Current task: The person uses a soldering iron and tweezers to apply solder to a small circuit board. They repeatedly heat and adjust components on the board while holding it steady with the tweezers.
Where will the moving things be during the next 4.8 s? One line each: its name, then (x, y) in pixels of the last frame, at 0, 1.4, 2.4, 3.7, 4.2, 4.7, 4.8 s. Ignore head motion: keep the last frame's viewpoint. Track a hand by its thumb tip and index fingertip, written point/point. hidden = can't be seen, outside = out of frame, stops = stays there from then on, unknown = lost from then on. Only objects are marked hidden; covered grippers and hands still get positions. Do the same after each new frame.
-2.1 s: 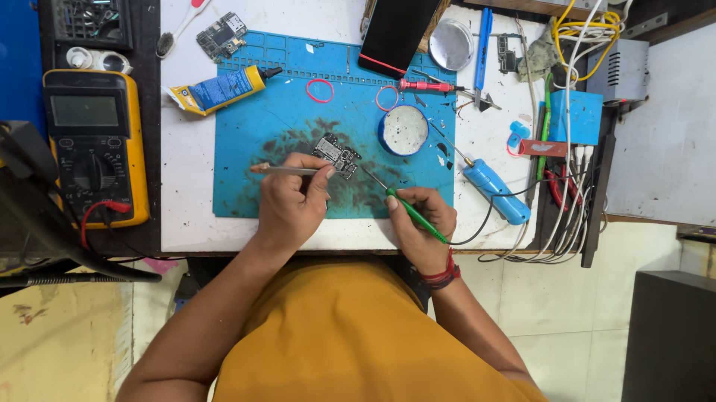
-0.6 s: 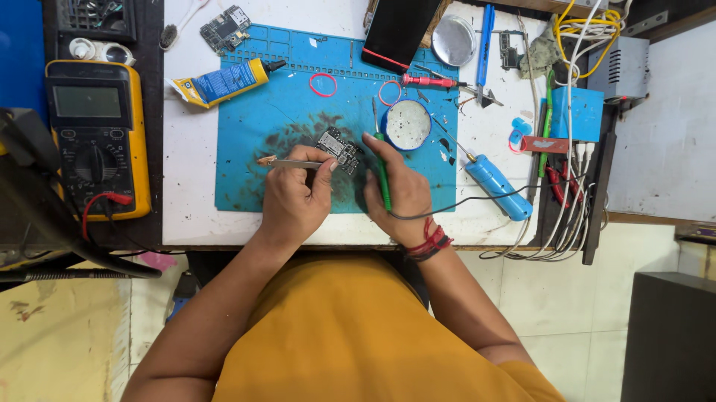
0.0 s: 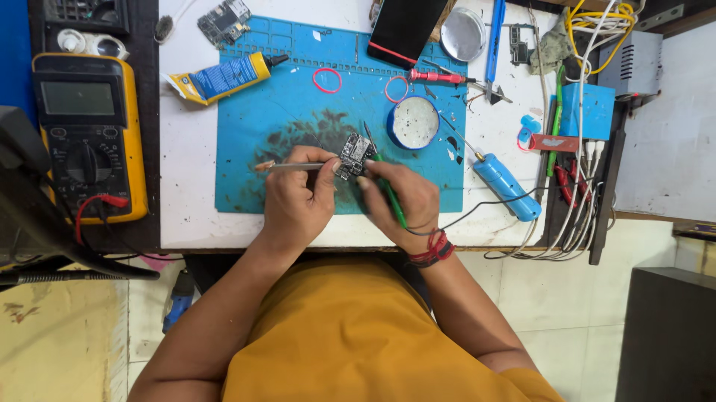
green soldering iron: (386, 186) (420, 189) stops
right hand: (367, 180)/(372, 161) (399, 179)/(403, 179) stops

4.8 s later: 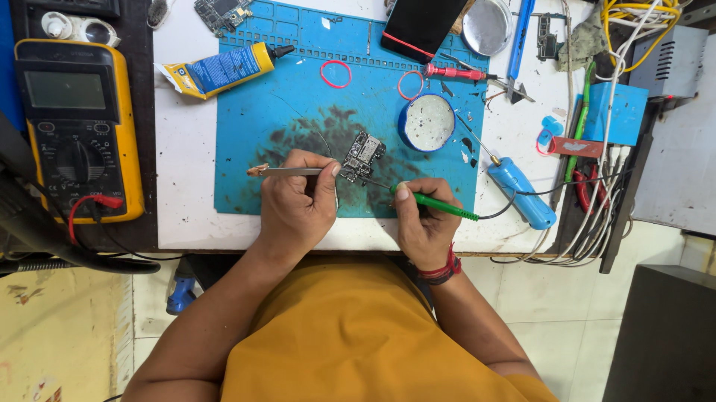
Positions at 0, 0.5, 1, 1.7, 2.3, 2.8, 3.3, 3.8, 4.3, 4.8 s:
small black circuit board: (361, 157) (360, 158) (362, 157) (361, 157) (361, 156) (361, 156) (361, 156) (362, 156) (362, 166) (364, 176)

